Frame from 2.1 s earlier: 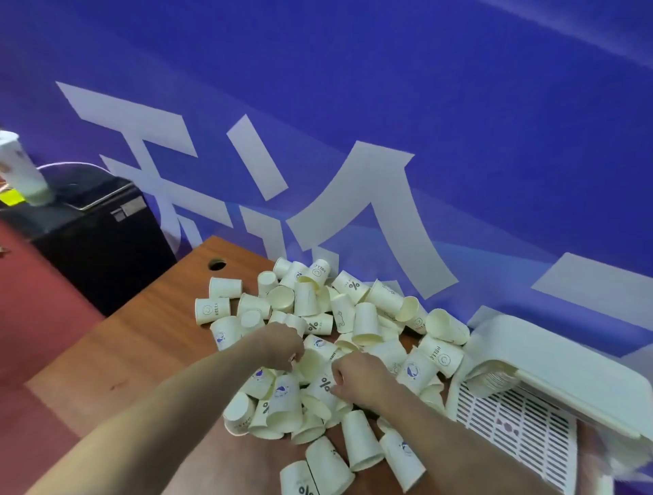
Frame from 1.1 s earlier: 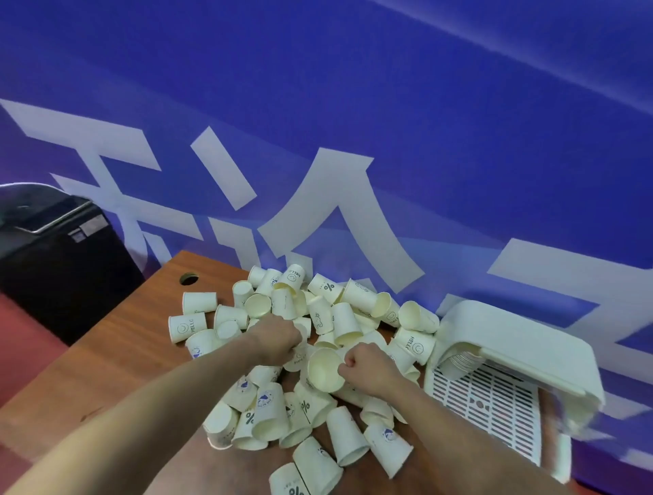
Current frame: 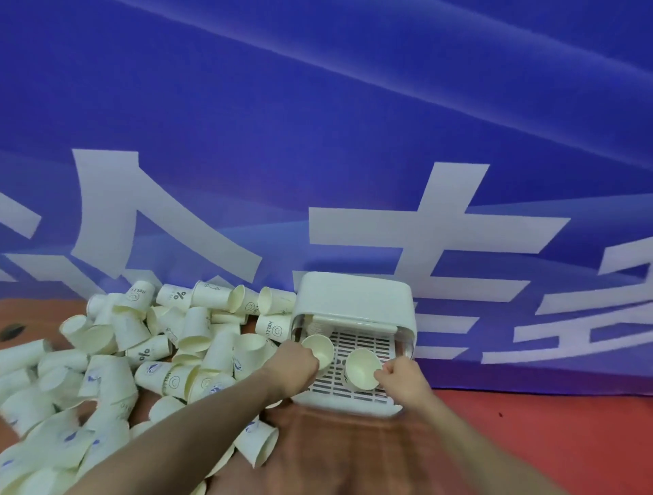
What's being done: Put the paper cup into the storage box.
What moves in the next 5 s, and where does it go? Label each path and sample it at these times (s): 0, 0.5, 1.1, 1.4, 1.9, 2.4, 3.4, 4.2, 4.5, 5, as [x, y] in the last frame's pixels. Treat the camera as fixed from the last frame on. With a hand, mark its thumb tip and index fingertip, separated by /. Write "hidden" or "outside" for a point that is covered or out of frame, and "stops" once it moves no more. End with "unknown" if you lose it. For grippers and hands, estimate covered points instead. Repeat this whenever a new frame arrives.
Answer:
white paper cup: [317, 352] [311, 346] [290, 359] [290, 359] hidden hidden hidden hidden hidden hidden
white paper cup with percent sign: [362, 369] [351, 362] [315, 354] [312, 354] [308, 360] [307, 355] [307, 355] hidden hidden hidden
white paper cup: [195, 329] [195, 329] [195, 329] [195, 329] [195, 329] [195, 329] [192, 328] [248, 357] [291, 362] [308, 355]
white paper cup with blue logo: [250, 355] [250, 355] [250, 355] [250, 355] [250, 355] [250, 355] [243, 354] [297, 370] [350, 375] [360, 368]
left hand: [310, 368]/[300, 370] [307, 369]/[300, 371] [258, 355]/[245, 352] [232, 342]/[219, 344] [215, 338]/[204, 343] [183, 342]/[171, 341] [173, 333]/[169, 341] [234, 356]/[219, 375] [272, 358]/[261, 376] [292, 355]/[286, 366]
right hand: [381, 378]/[392, 386] [368, 367]/[381, 377] [332, 357]/[344, 366] [329, 356]/[336, 368] [321, 351]/[330, 365] [265, 368]/[275, 376] [246, 352]/[253, 360] [297, 377]/[310, 389] [351, 380]/[359, 392] [364, 373]/[375, 388]

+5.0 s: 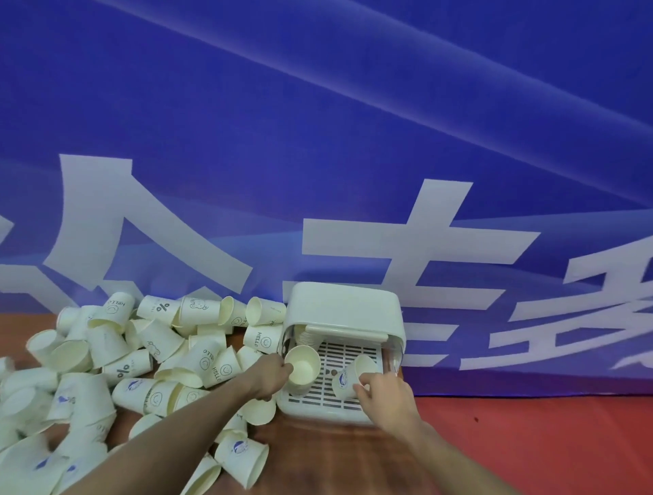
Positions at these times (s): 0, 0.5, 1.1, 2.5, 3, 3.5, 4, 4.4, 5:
white paper cup with blue logo: [353, 377] [350, 374] [332, 364] [301, 368] [301, 368] [301, 368] [301, 368] [301, 368] hidden
white paper cup with blue logo: [201, 418] [201, 418] [201, 418] [201, 418] [197, 423] [203, 413] [235, 386] [280, 365] [297, 362]
white paper cup with blue logo: [242, 458] [242, 458] [242, 458] [242, 458] [240, 457] [240, 455] [266, 428] [335, 390] [354, 374]
left hand: [285, 365]/[279, 377] [290, 363]/[281, 378] [255, 359]/[242, 374] [185, 402]/[183, 395] [170, 446]/[163, 425] [178, 419]/[170, 413] [215, 380]/[199, 400] [260, 370]/[250, 386] [281, 361]/[271, 375]
right hand: [358, 382]/[369, 396] [351, 375]/[361, 388] [334, 378]/[339, 388] [278, 404]/[288, 411] [243, 453]/[263, 468] [242, 458]/[249, 468] [275, 432]/[283, 450] [338, 405]/[349, 427] [356, 393]/[371, 415]

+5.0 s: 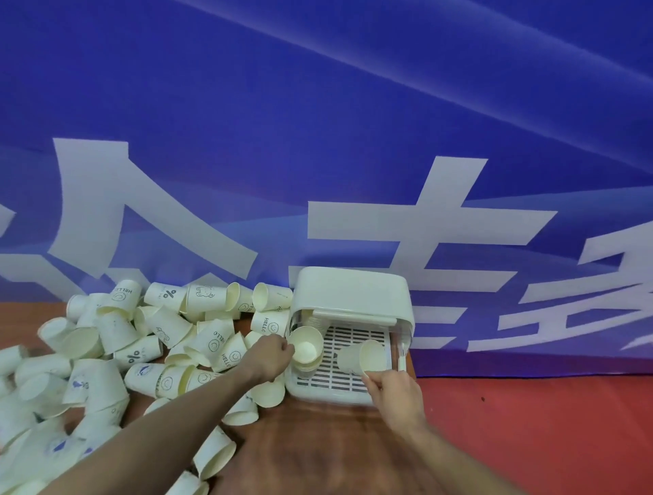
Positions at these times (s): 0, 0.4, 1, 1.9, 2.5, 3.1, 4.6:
white paper cup with blue logo: [362, 358] [356, 353] [324, 342] [304, 351] stops
white paper cup with smiley print: [210, 341] [210, 341] [210, 341] [210, 341] [210, 341] [208, 341] [275, 387]
left hand: [289, 346]/[279, 360] [297, 347]/[285, 364] [256, 350]/[242, 370] [218, 359]/[205, 376] [170, 371]/[153, 389] [115, 352]/[102, 361] [221, 351]/[211, 362]
right hand: [365, 377]/[381, 399] [362, 369]/[363, 376] [333, 373]/[332, 376] [316, 364]/[313, 351] [250, 370]/[258, 367] [198, 350]/[210, 353] [287, 387]/[299, 404]

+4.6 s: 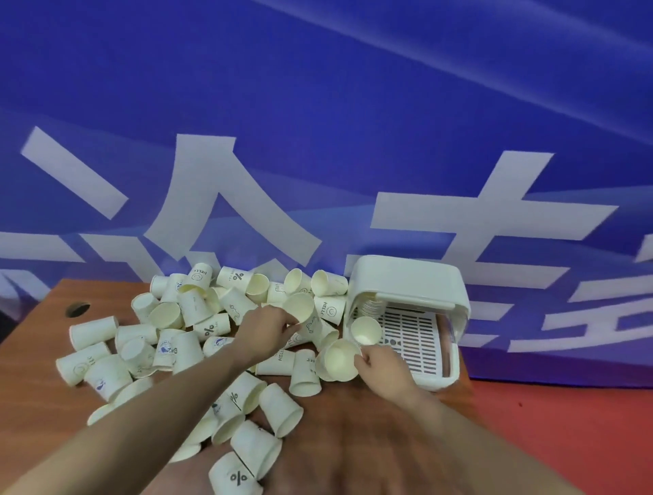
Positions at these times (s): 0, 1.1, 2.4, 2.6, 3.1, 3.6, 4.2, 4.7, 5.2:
white paper cup: [298, 309] [372, 324] [363, 331] hidden hidden hidden hidden hidden hidden
white paper cup with smiley print: [342, 360] [414, 350] [377, 324] [373, 328] [369, 327] stops
left hand: [300, 322]/[290, 332] [362, 337]/[353, 341] [320, 331]/[319, 320] [313, 333]/[307, 329] [305, 331]/[302, 327] [279, 334]/[274, 326] [195, 411]/[156, 410] [180, 431]/[155, 422] [179, 404]/[163, 404]
right hand: [358, 358]/[370, 373] [434, 351]/[446, 365] [396, 325]/[408, 338] [391, 328]/[401, 339] [383, 322]/[396, 338] [354, 332]/[366, 342] [270, 367]/[276, 368] [266, 383]/[259, 375] [269, 366]/[265, 370]

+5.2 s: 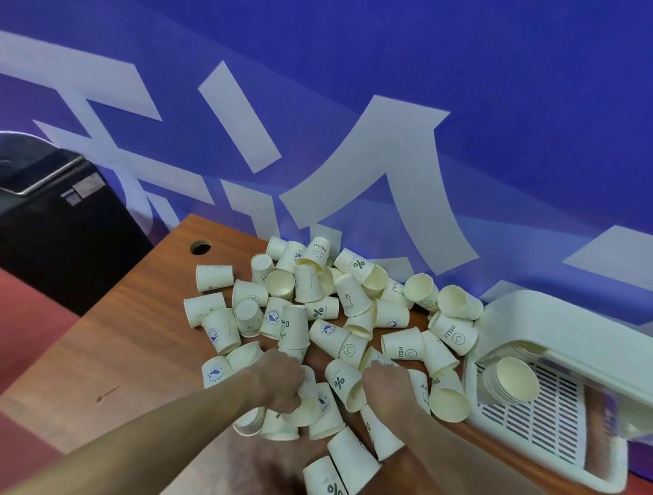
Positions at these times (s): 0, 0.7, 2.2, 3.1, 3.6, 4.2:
white paper cup with blue logo: [303, 398] [387, 386] [533, 383] [537, 391] hidden hidden
white paper cup with percent sign: [347, 384] [436, 385] [578, 418] [555, 390] [513, 383] [516, 380]
left hand: [294, 394]/[278, 387] [368, 371]/[350, 384] [503, 373]/[494, 384] [471, 373]/[453, 363] [442, 362]/[428, 355] [438, 359]/[426, 345]
right hand: [383, 381]/[375, 382] [464, 393]/[473, 414] [614, 436]/[629, 463] [598, 410]/[612, 438] [547, 389]/[553, 411] [542, 385]/[559, 413]

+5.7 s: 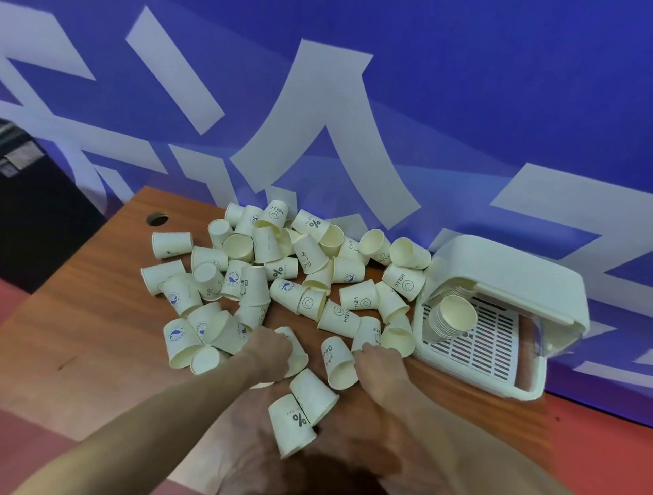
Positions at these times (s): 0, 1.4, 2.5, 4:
white paper cup with blue logo: [291, 352] [507, 358] [485, 345] hidden
white paper cup: [340, 362] [559, 375] [530, 351] [484, 344]
left hand: [285, 353]/[274, 351] [480, 359]/[476, 372] [472, 346]/[462, 365] [395, 322]/[385, 337]
right hand: [369, 380]/[366, 371] [583, 393]/[585, 407] [551, 366]/[557, 383] [501, 332]/[504, 358]

